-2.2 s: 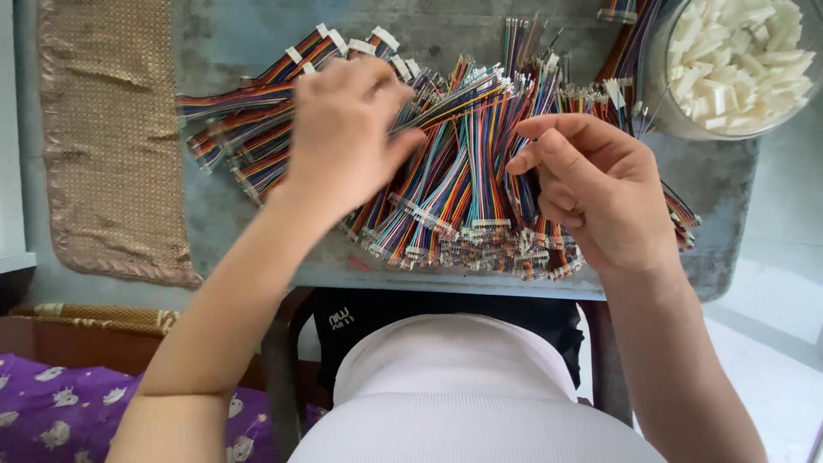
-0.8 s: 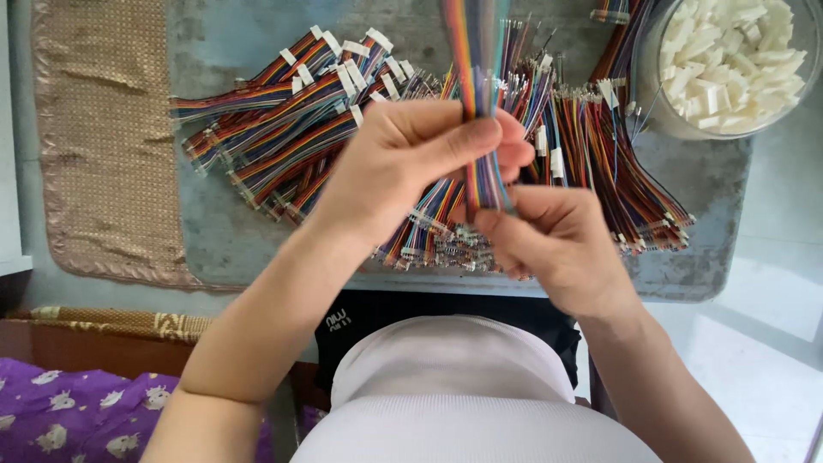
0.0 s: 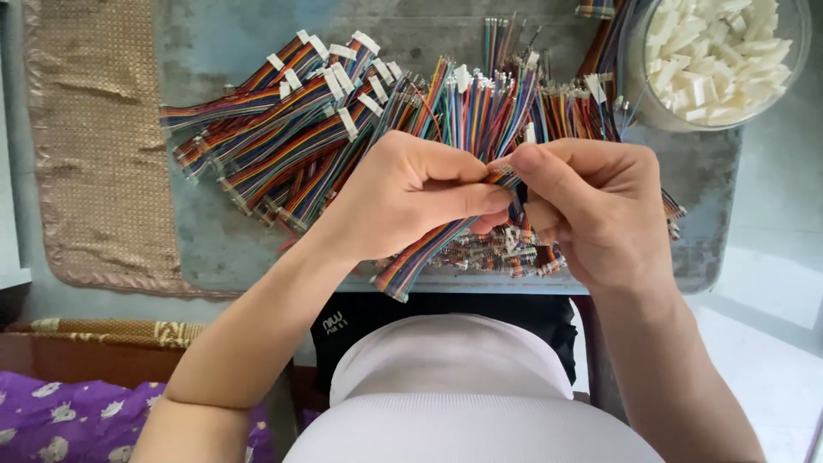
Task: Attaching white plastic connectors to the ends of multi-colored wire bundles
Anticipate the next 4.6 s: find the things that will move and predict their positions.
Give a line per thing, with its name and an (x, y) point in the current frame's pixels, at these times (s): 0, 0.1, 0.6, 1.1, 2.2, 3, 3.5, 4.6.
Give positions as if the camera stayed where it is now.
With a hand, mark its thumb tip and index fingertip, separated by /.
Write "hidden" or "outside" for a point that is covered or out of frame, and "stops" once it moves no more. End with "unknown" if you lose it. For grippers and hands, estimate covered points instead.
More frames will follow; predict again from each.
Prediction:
multi-colored wire bundle: (444, 234) (441, 236) (449, 212) (447, 221) (440, 226) (441, 219) (436, 224) (408, 230)
left hand: (509, 198)/(484, 230) (507, 201)/(497, 222) (495, 182)/(504, 186) (491, 188)/(502, 196) (488, 191)/(500, 199) (486, 189)/(500, 184) (481, 187)/(495, 196) (459, 217)/(472, 216)
right hand: (521, 150)/(500, 172) (527, 147)/(498, 167) (534, 131)/(490, 155) (531, 144)/(485, 169) (531, 139)/(473, 168) (526, 150)/(525, 235) (521, 154)/(476, 164) (499, 224)/(482, 191)

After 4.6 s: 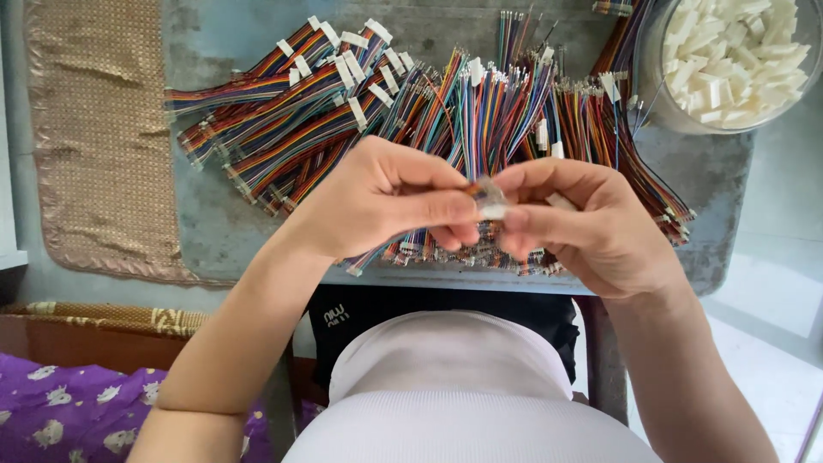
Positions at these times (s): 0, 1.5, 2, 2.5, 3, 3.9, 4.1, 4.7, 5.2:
multi-colored wire bundle: (418, 225) (415, 228) (411, 232) (400, 223) (415, 216) (416, 201) (413, 200) (411, 205) (407, 173)
white plastic connector: (492, 211) (511, 211) (509, 206) (491, 203) (496, 203) (500, 183) (495, 184) (489, 179) (509, 173)
left hand: (470, 213)/(483, 212) (488, 226)/(465, 250) (487, 225)/(451, 241) (478, 222)/(453, 240) (474, 208)/(432, 240) (476, 194)/(443, 206) (469, 197)/(447, 205) (466, 195)/(444, 203) (470, 178)/(459, 190)
right hand: (509, 222)/(492, 188) (523, 216)/(502, 195) (519, 209)/(507, 192) (491, 206)/(488, 196) (494, 209)/(495, 201) (498, 190)/(497, 179) (494, 191)/(493, 179) (490, 183)/(490, 175) (514, 178)/(512, 168)

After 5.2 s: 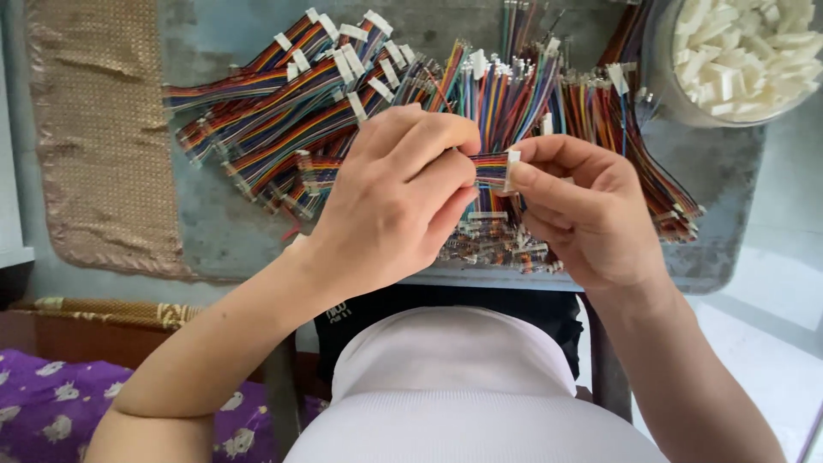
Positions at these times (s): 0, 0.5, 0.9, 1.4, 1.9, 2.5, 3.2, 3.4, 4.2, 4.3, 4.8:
multi-colored wire bundle: (405, 171) (325, 117) (309, 121) stops
multi-colored wire bundle: hidden hidden (514, 136) (515, 108) (481, 106) (474, 218) (461, 235) (459, 237) (448, 186) (441, 187) (444, 221)
white plastic connector: (512, 170) (389, 67) (369, 63) stops
white plastic connector: hidden hidden hidden hidden hidden hidden hidden hidden (556, 181) (551, 169) (525, 182)
white plastic connector: (478, 63) (478, 63) (479, 52) outside stops
left hand: (471, 174)/(460, 187) (363, 94)/(351, 91) (468, 185)/(470, 186) (531, 189)/(497, 203) (501, 133)/(528, 105) (538, 179)/(546, 184) (525, 197)/(494, 225) (527, 198)/(509, 221) (506, 164)/(514, 177) (499, 162)/(500, 182) (499, 208)/(514, 209)
right hand: (517, 173)/(515, 163) (475, 212)/(502, 195) (554, 176)/(539, 195) (535, 211)/(543, 256) (503, 222)/(484, 237) (589, 142)/(553, 154) (543, 135)/(569, 203) (552, 135)/(560, 205) (571, 173)/(541, 102) (543, 181)/(544, 97) (524, 188)/(513, 124)

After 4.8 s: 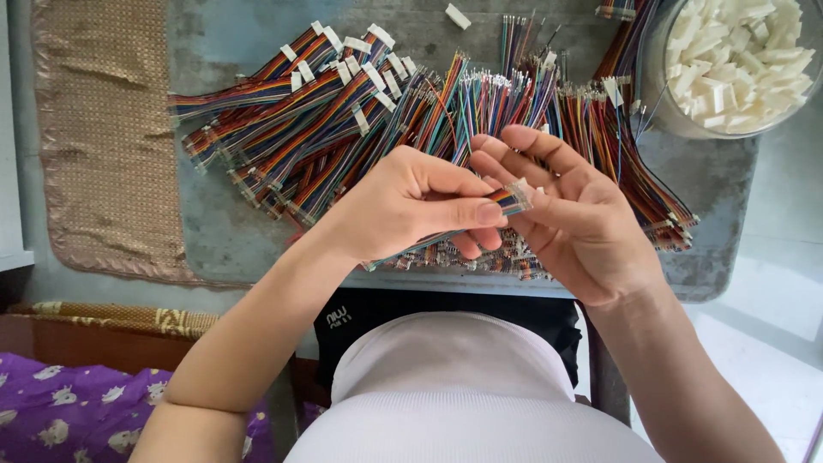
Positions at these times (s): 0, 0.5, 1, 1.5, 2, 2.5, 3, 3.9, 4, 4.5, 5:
multi-colored wire bundle: (444, 229) (440, 235) (428, 237) (413, 234) (414, 232) (413, 233) (409, 225) (411, 232) (413, 232) (414, 221) (419, 213)
white plastic connector: (522, 192) (495, 195) (498, 211) (511, 216) (509, 217) (510, 217) (504, 211) (498, 224) (502, 223) (500, 211) (501, 201)
left hand: (497, 216)/(511, 218) (497, 233)/(505, 240) (490, 242)/(487, 259) (483, 235)/(467, 252) (481, 231)/(468, 249) (484, 232)/(462, 256) (478, 227)/(461, 245) (478, 219)/(457, 250) (476, 217)/(472, 247) (473, 218)/(452, 244) (473, 212)/(445, 234)
right hand: (521, 198)/(510, 137) (511, 208)/(476, 174) (510, 230)/(495, 209) (525, 225)/(504, 198) (524, 226)/(504, 199) (521, 222)/(500, 198) (514, 215)/(501, 196) (495, 233)/(495, 223) (500, 232)/(499, 216) (502, 216)/(502, 204) (502, 207)/(501, 192)

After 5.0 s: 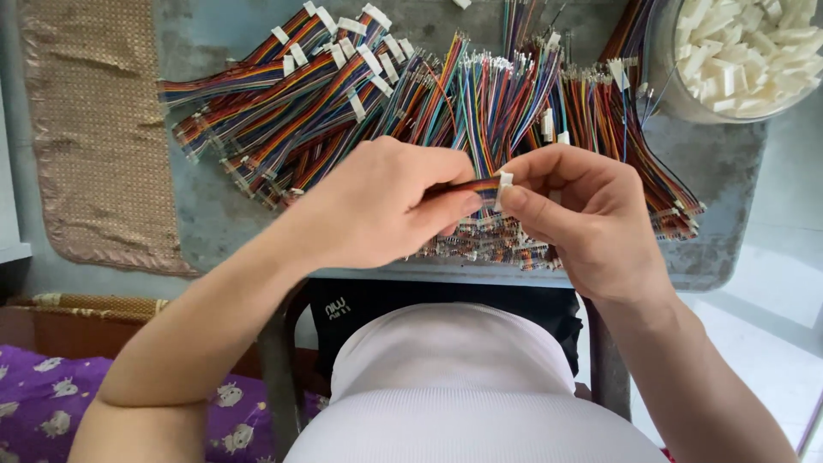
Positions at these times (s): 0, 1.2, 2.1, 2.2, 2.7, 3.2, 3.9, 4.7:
multi-colored wire bundle: (418, 202) (268, 108) stops
multi-colored wire bundle: hidden hidden (369, 10) (365, 30) (460, 124) (481, 100) (465, 196) (468, 238)
white plastic connector: (504, 189) (311, 40) stops
white plastic connector: (548, 123) (558, 125) (638, 158) (615, 159) hidden hidden hidden hidden
white plastic connector: (563, 139) (563, 139) (664, 172) hidden hidden hidden hidden hidden
left hand: (474, 201)/(446, 224) (478, 180)/(508, 161) outside (370, 14)/(395, 21) (483, 183)/(534, 157) (509, 194)/(527, 168) (491, 131)/(521, 116) (517, 210)/(470, 230)
right hand: (504, 195)/(503, 179) (564, 125)/(556, 122) (638, 145)/(630, 144) (617, 143)/(595, 159) (496, 231)/(494, 245) (490, 205)/(507, 244) (526, 236)/(494, 223) (542, 155)/(514, 188)

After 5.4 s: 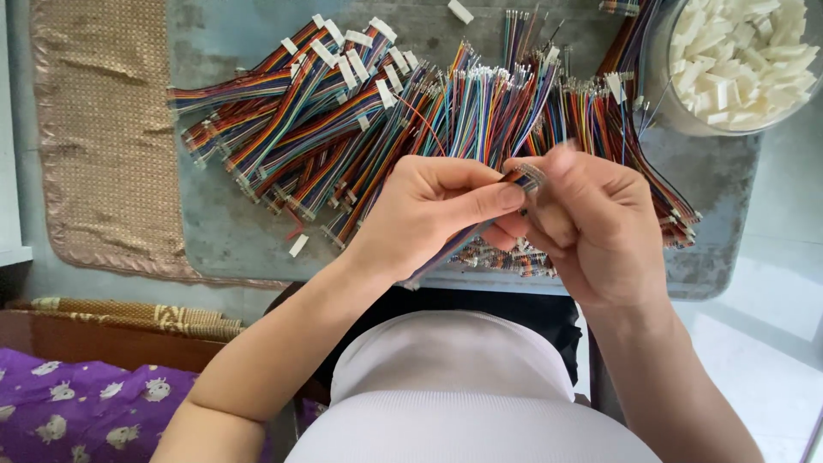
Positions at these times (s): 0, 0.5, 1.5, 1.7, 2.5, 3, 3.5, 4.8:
multi-colored wire bundle: (465, 231) (440, 232) (445, 232) (433, 232) (410, 239) (409, 233) (402, 241) (266, 109)
white plastic connector: hidden (512, 191) (507, 229) (499, 206) (504, 222) (507, 213) (491, 213) (319, 62)
left hand: (516, 197)/(524, 205) (496, 229)/(493, 248) (499, 224)/(508, 232) (483, 230)/(491, 237) (479, 241)/(463, 259) (486, 233)/(456, 250) (480, 229)/(460, 248) (313, 90)/(301, 41)
right hand: (555, 154)/(561, 230) (518, 194)/(503, 168) (506, 219)/(487, 186) (508, 213)/(478, 209) (516, 233)/(494, 207) (515, 220)/(504, 196) (491, 221)/(489, 209) outside/(475, 6)

